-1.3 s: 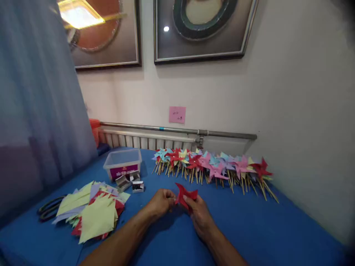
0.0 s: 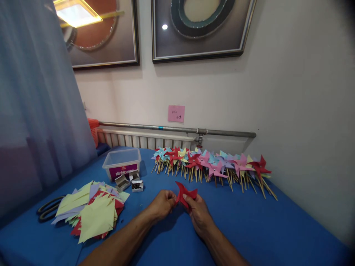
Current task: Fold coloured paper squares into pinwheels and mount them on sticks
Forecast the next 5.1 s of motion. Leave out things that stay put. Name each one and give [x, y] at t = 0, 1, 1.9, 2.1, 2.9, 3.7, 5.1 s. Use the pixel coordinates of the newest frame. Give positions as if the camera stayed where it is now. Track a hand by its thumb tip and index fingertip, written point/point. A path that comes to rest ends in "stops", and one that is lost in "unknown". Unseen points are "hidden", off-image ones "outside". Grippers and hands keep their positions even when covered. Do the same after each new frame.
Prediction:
red paper pinwheel on a stick: [185, 195] [185, 194] [185, 194] [185, 194] [196, 188] [189, 170] [236, 164]
right hand: [182, 192]/[183, 192] [182, 191]/[183, 191] [181, 192]/[184, 191] [181, 192]/[184, 191] [192, 186]/[197, 187] [180, 192]/[181, 199] [235, 184]/[232, 186]

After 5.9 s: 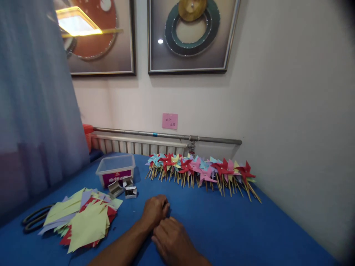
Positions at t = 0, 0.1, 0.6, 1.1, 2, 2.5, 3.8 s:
pale yellow paper square: [89, 225] [89, 225] [89, 225] [89, 225] [89, 215] [93, 216] [169, 200]
left hand: [166, 205]/[166, 207] [165, 204]/[165, 207] [161, 201]/[161, 203] [162, 203]/[160, 203] [80, 233]/[86, 232] [83, 218]/[87, 220] [168, 198]/[164, 196]
right hand: [151, 233]/[154, 237] [144, 232]/[146, 238] [158, 206]/[160, 215] [162, 203]/[161, 201] [163, 204]/[162, 203] [162, 204]/[161, 205] [172, 193]/[168, 191]

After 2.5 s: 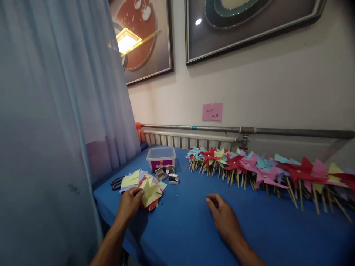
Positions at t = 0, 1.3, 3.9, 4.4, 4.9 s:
pale yellow paper square: [149, 190] [215, 194] [225, 192] [226, 193] [226, 195]
left hand: [143, 189]/[145, 192] [213, 192]/[208, 190] unknown
right hand: [207, 196]/[205, 197] [219, 188]/[213, 185] [224, 189]/[225, 186] [224, 190]/[224, 185] [222, 191]/[222, 188]

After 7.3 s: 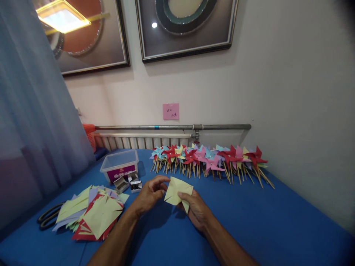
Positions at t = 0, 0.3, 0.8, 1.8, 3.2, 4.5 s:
pale yellow paper square: [179, 192] [177, 196] [175, 196] [172, 198] [172, 202] [178, 196]
left hand: [168, 192]/[170, 183] [169, 195]/[170, 192] [170, 196]/[169, 198] [168, 200]/[165, 201] [168, 207]/[175, 194] [169, 190]/[168, 193]
right hand: [176, 192]/[174, 183] [175, 195]/[171, 185] [172, 198]/[170, 188] [169, 201]/[167, 191] [172, 207]/[169, 198] [175, 197]/[176, 191]

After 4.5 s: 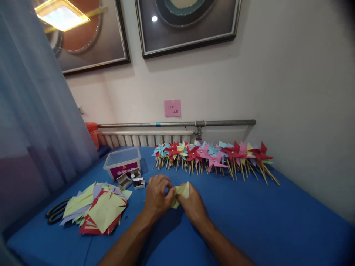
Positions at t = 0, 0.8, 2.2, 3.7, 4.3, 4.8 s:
pale yellow paper square: [181, 193] [180, 192] [185, 188] [173, 187] [170, 186] [170, 185]
left hand: [171, 186]/[171, 189] [168, 184]/[173, 186] [173, 190]/[182, 185] [171, 185]/[170, 183] stops

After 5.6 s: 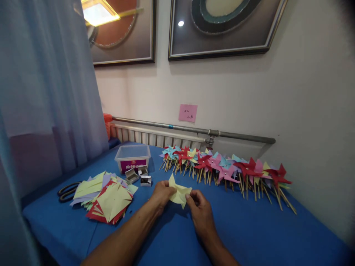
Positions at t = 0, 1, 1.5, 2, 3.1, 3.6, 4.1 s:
pale yellow paper square: [179, 193] [177, 193] [178, 195] [178, 196] [182, 200] [182, 199] [175, 192]
left hand: [178, 191]/[178, 187] [178, 192]/[176, 188] [178, 193]/[178, 189] [179, 195]/[180, 191] [184, 196]/[183, 194] [187, 197]/[182, 196] [176, 189]/[173, 188]
right hand: [185, 192]/[187, 199] [185, 198]/[181, 199] [183, 191]/[184, 196] [180, 194]/[181, 195] [183, 190]/[183, 201] [183, 191]/[184, 201] [180, 203]/[179, 192]

